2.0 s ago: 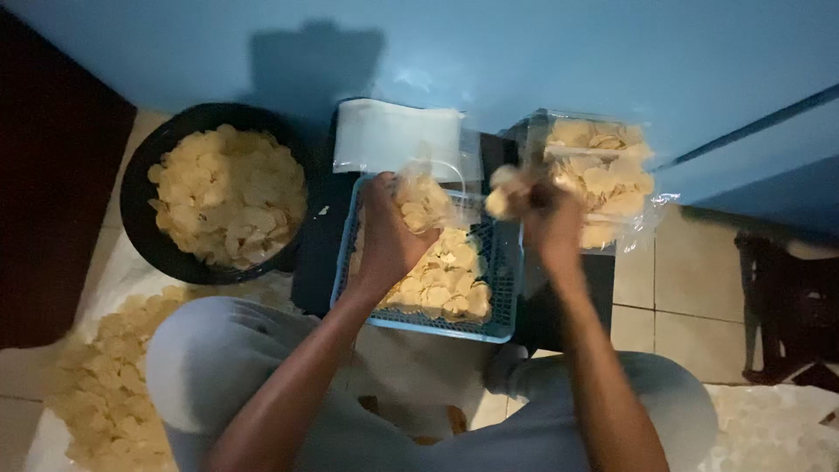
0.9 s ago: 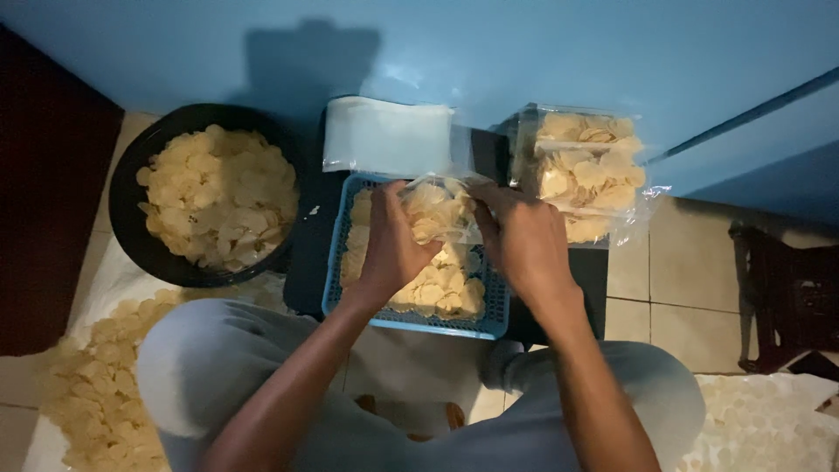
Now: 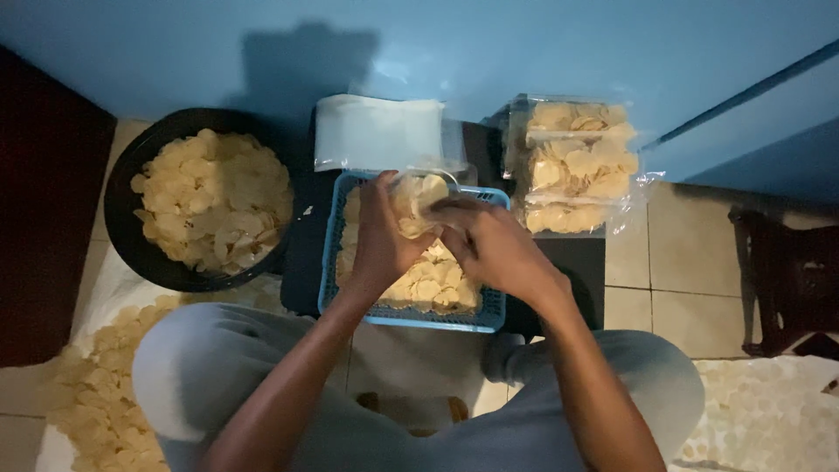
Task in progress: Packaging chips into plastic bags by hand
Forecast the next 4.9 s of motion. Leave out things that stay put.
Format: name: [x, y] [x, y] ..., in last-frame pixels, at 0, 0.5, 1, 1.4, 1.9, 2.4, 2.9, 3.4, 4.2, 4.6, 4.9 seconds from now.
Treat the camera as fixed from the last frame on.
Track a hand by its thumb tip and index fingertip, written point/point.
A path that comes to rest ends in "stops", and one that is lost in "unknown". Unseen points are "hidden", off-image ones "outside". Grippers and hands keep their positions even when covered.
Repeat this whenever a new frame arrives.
clear plastic bag of chips: [417, 203] [393, 178] [399, 184] [415, 198] [424, 204] [428, 209] [431, 212] stops
small handful of chips: hidden hidden [430, 226] [493, 158] [454, 190] [454, 217] [452, 228] hidden hidden hidden hidden
left hand: [441, 230]/[396, 170] [415, 201]/[353, 160] [418, 212]/[356, 162] [428, 227]/[379, 171] [434, 235]/[398, 178] [432, 239]/[401, 184] [437, 244]/[409, 183] [449, 258]/[409, 189] [442, 252]/[414, 189] stops
right hand: [441, 228]/[422, 220] [424, 241]/[428, 236] [415, 229]/[426, 222] [501, 160]/[514, 147] [454, 204]/[468, 181] [457, 213]/[452, 202] [460, 217]/[452, 216] [458, 238]/[453, 234] [472, 223]/[460, 207] [462, 203]/[472, 190] [459, 202]/[469, 196]

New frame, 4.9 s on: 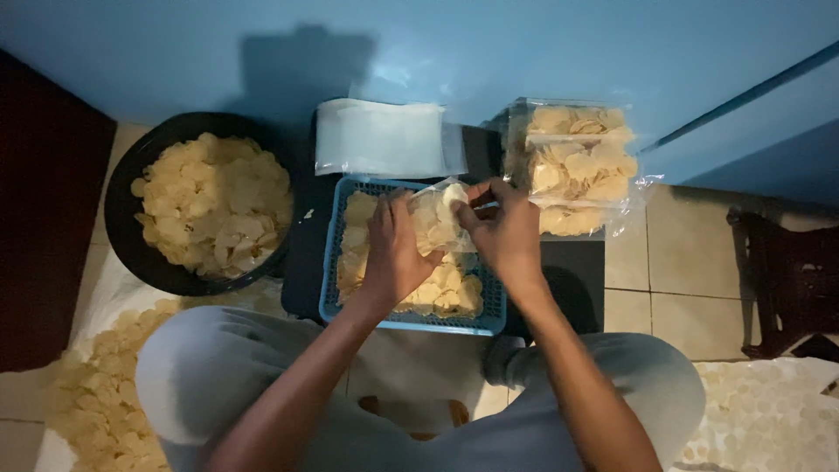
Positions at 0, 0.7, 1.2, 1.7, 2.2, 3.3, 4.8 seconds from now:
right hand: [458, 205]/[468, 200] [452, 216]/[445, 208] [459, 205]/[460, 201] [456, 193]/[443, 198] [428, 234]/[434, 215] [468, 226]/[459, 223] [459, 240]/[460, 215]

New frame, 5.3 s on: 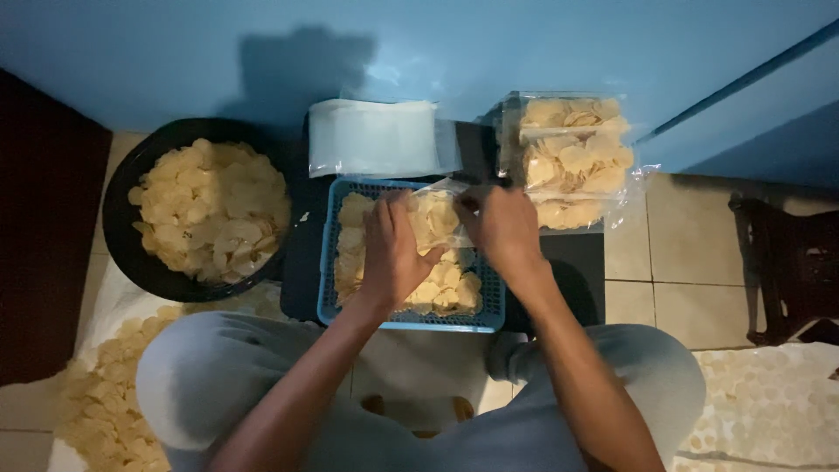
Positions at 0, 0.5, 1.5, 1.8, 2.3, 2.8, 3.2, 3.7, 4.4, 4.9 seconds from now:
clear plastic bag of chips: [433, 219] [433, 224] [449, 197] [455, 218] [444, 218] [486, 240] [527, 257] [506, 255] [493, 260] [481, 245]
left hand: [443, 249]/[412, 198] [444, 254]/[416, 201] [413, 218]/[377, 196] [390, 211]/[377, 205] [403, 251]/[406, 201] [450, 284]/[440, 230] [470, 254]/[482, 257] [457, 244]/[450, 241] [443, 249]/[431, 211] [422, 277]/[422, 220]
right hand: [459, 210]/[463, 207] [461, 222]/[465, 225] [505, 203]/[516, 211] [511, 234]/[526, 210] [490, 231]/[491, 203] [552, 228]/[604, 177] [577, 257]/[632, 207] [557, 287]/[550, 247] [564, 291]/[551, 275] [552, 247]/[560, 226]

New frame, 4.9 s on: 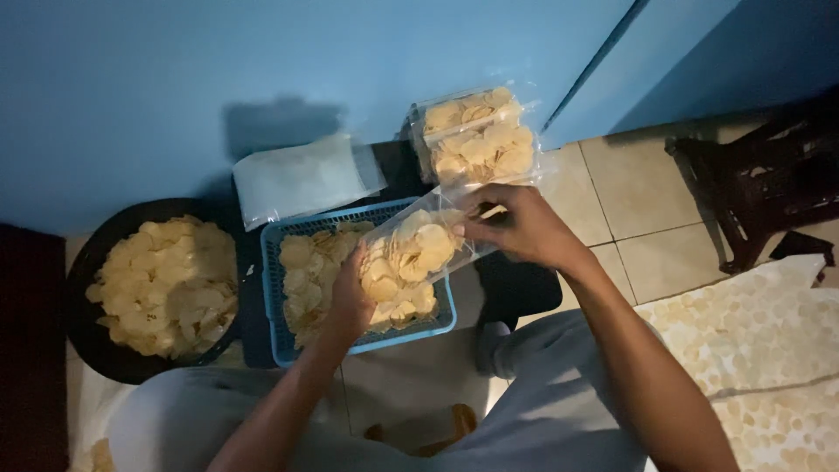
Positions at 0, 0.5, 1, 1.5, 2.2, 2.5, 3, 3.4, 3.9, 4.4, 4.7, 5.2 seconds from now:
clear plastic bag of chips: [412, 252] [425, 262] [429, 252] [419, 249] [422, 248] [426, 246] [472, 246] [571, 261] [523, 263] [506, 257] [507, 262] [466, 261]
left hand: [377, 297]/[361, 243] [384, 291]/[368, 238] [383, 290]/[364, 238] [350, 246]/[360, 246] [356, 244]/[373, 243] [361, 240]/[380, 240] [400, 234]/[425, 234] [488, 245]/[500, 244] [476, 261]/[454, 271] [472, 271]/[456, 276] [512, 327]/[510, 325] unknown
right hand: [455, 237]/[461, 216] [469, 273]/[476, 258] [470, 260]/[476, 245] [458, 259]/[466, 260] [470, 259]/[465, 251] [466, 252]/[461, 237] [504, 233]/[493, 238] [597, 208]/[605, 192] [543, 229]/[548, 228] [531, 228]/[534, 230] [541, 228]/[540, 238] [539, 206]/[546, 221]

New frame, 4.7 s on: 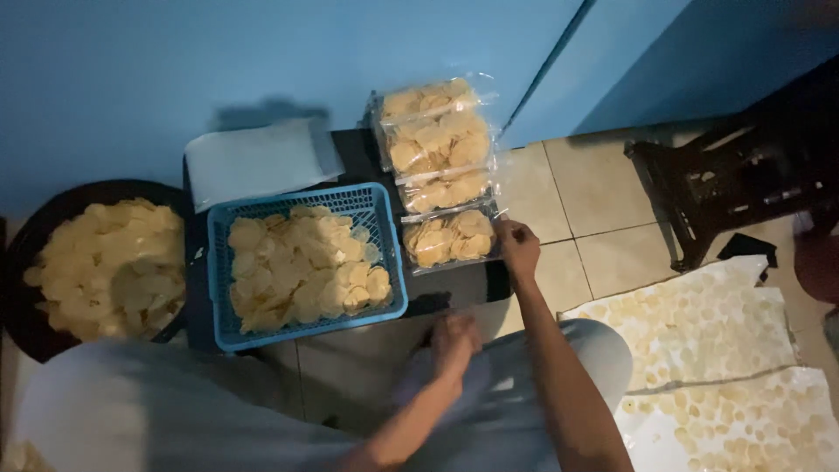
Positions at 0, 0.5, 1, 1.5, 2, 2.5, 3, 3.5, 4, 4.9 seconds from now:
clear plastic bag of chips: [450, 240] [413, 235] stops
empty clear zip bag: hidden hidden hidden hidden [241, 158] [261, 122] [254, 207] [268, 194] [225, 149] [232, 162]
right hand: [498, 217]/[499, 227] [497, 195]/[506, 212] [472, 187]/[497, 182] [338, 161]/[368, 147] [336, 149]/[356, 152] [339, 132]/[337, 124] [289, 240]/[291, 246] [313, 207]/[318, 207] [318, 204]/[321, 197] [283, 217]/[268, 200]

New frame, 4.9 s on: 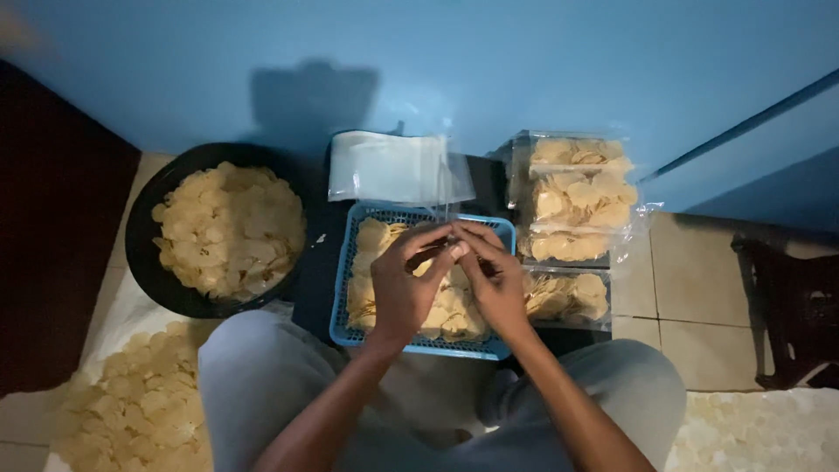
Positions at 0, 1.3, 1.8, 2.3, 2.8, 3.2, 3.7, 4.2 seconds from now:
empty clear zip bag: [439, 190] [436, 204] [417, 216] [417, 220] [447, 230] [448, 208] [468, 225] [489, 233]
left hand: [458, 244]/[450, 221] [434, 250]/[431, 249] [448, 251]/[444, 266] [424, 251]/[418, 278] [453, 261]/[447, 269] [459, 280]/[465, 260] [471, 283]/[464, 288] [487, 292]/[478, 297]
right hand: [456, 248]/[449, 229] [474, 242]/[473, 240] [459, 251]/[453, 250] [455, 269]/[457, 266] [471, 252]/[463, 266] [467, 254]/[451, 220] [471, 239]/[474, 222] [484, 221]/[468, 199]

